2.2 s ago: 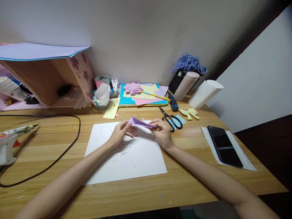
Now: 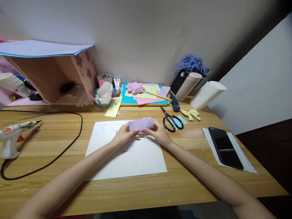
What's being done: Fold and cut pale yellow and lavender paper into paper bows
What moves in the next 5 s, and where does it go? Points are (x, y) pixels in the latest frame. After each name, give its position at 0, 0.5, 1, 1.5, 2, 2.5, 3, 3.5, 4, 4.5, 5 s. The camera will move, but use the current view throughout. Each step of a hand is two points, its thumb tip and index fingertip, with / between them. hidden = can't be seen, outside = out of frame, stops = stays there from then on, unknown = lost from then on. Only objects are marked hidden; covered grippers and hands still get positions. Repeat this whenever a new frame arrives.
lavender paper square: (141, 125) (141, 126) (140, 133) (139, 130) (139, 131) (137, 130) (139, 130) (137, 129) (138, 128) (139, 127) (139, 134)
left hand: (141, 130)/(140, 127) (140, 129)/(140, 128) (136, 123)/(143, 129) (137, 127)/(140, 127) (139, 128)/(141, 129) (140, 130)/(142, 131) (140, 129)/(142, 134) (141, 132)/(143, 132) (137, 127)/(135, 134) (136, 125)/(135, 129) (140, 130)/(138, 133)
right hand: (145, 129)/(144, 126) (142, 134)/(142, 132) (144, 135)/(141, 135) (143, 135)/(142, 136) (144, 134)/(143, 134) (143, 134)/(143, 131) (144, 133)/(146, 133) (143, 132)/(146, 131) (142, 133)/(146, 133) (144, 127)/(144, 130) (142, 131)/(143, 130)

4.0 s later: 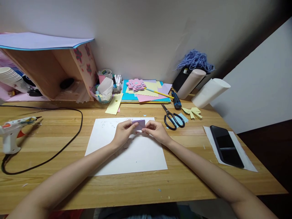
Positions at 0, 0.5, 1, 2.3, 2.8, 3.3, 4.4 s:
lavender paper square: (139, 125) (139, 125) (140, 132) (140, 133) (141, 137) stops
left hand: (138, 124)/(136, 131) (136, 122)/(136, 126) (141, 127)/(139, 130) (142, 128)/(139, 130) (142, 130)/(141, 133) (142, 129)/(140, 133) (141, 132)/(140, 134)
right hand: (142, 130)/(147, 130) (145, 124)/(145, 127) (143, 128)/(143, 127) (143, 128)/(143, 129) (144, 130)/(143, 130) (144, 132)/(141, 132) (142, 132)/(143, 132)

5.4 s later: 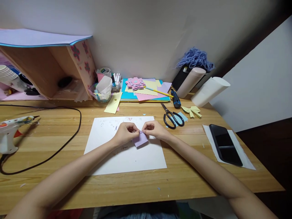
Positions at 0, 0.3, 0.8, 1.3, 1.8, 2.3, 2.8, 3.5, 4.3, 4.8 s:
lavender paper square: (141, 139) (141, 139) (141, 137) (142, 139) (142, 140) (143, 140) (141, 129) (143, 127) (138, 125) (140, 124)
left hand: (140, 133)/(138, 134) (140, 132)/(138, 134) (140, 131)/(137, 133) (140, 132)/(139, 133) (139, 133)/(139, 135) (139, 133)/(138, 135) (138, 125)/(137, 122) (139, 126)/(142, 118) (136, 126)/(133, 114) (136, 125)/(131, 113)
right hand: (142, 133)/(143, 133) (141, 131)/(143, 132) (142, 130)/(143, 131) (141, 132)/(146, 133) (142, 132)/(145, 133) (143, 132)/(144, 132) (141, 130)/(144, 132) (142, 125)/(145, 129) (144, 128)/(143, 129) (147, 121)/(146, 124)

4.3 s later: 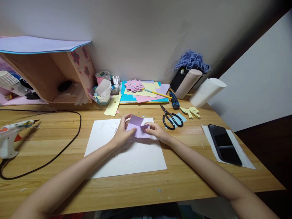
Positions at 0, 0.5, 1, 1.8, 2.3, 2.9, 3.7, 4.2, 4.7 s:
lavender paper square: (138, 127) (140, 125) (139, 124) (138, 128) (140, 127) (144, 125) stops
left hand: (136, 128)/(132, 116) (135, 127)/(131, 115) (136, 129)/(133, 115) (138, 126)/(139, 122) (134, 121)/(129, 112) (140, 132)/(143, 124) (138, 129)/(139, 129) (137, 129)/(138, 131) (137, 129)/(137, 132)
right hand: (144, 130)/(143, 131) (147, 123)/(145, 125) (146, 122)/(144, 126) (144, 128)/(139, 128) (144, 129)/(140, 126) (144, 128)/(140, 125) (143, 129)/(141, 127) (145, 129)/(147, 122) (145, 130)/(143, 127)

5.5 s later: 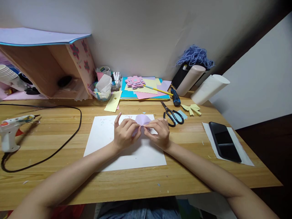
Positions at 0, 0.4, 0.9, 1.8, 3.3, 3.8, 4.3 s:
lavender paper square: (143, 122) (140, 122) (141, 119) (140, 123) (140, 127) (141, 129) (138, 125)
left hand: (139, 128)/(140, 128) (138, 126)/(137, 119) (137, 123)/(135, 115) (139, 125)/(142, 117) (135, 122)/(139, 121) (138, 124)/(142, 123) (136, 124)/(139, 124)
right hand: (145, 127)/(144, 127) (147, 124)/(147, 123) (150, 120)/(151, 124) (145, 125)/(144, 122) (145, 125)/(143, 122) (145, 125)/(144, 125) (144, 127)/(145, 128)

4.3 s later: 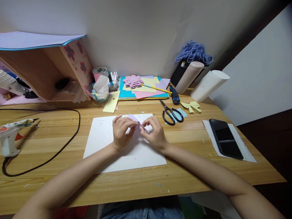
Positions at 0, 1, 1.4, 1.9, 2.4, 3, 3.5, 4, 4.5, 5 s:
lavender paper square: (136, 125) (140, 118) (141, 122) (140, 123) (140, 126) (142, 126) (141, 122) (140, 123) (137, 118) (134, 118)
left hand: (134, 124)/(137, 124) (133, 122)/(135, 117) (136, 123)/(137, 121) (136, 124)/(137, 123) (140, 129)/(142, 119) (139, 128)/(139, 128) (137, 127)/(137, 128) (136, 126)/(136, 127) (133, 122)/(132, 116) (132, 117)/(136, 114)
right hand: (142, 127)/(144, 128) (142, 125)/(150, 119) (144, 124)/(148, 121) (143, 126)/(142, 124) (145, 119)/(146, 119) (143, 122)/(143, 122) (141, 128)/(141, 121) (142, 126)/(143, 122) (144, 123)/(145, 123) (144, 121)/(145, 120)

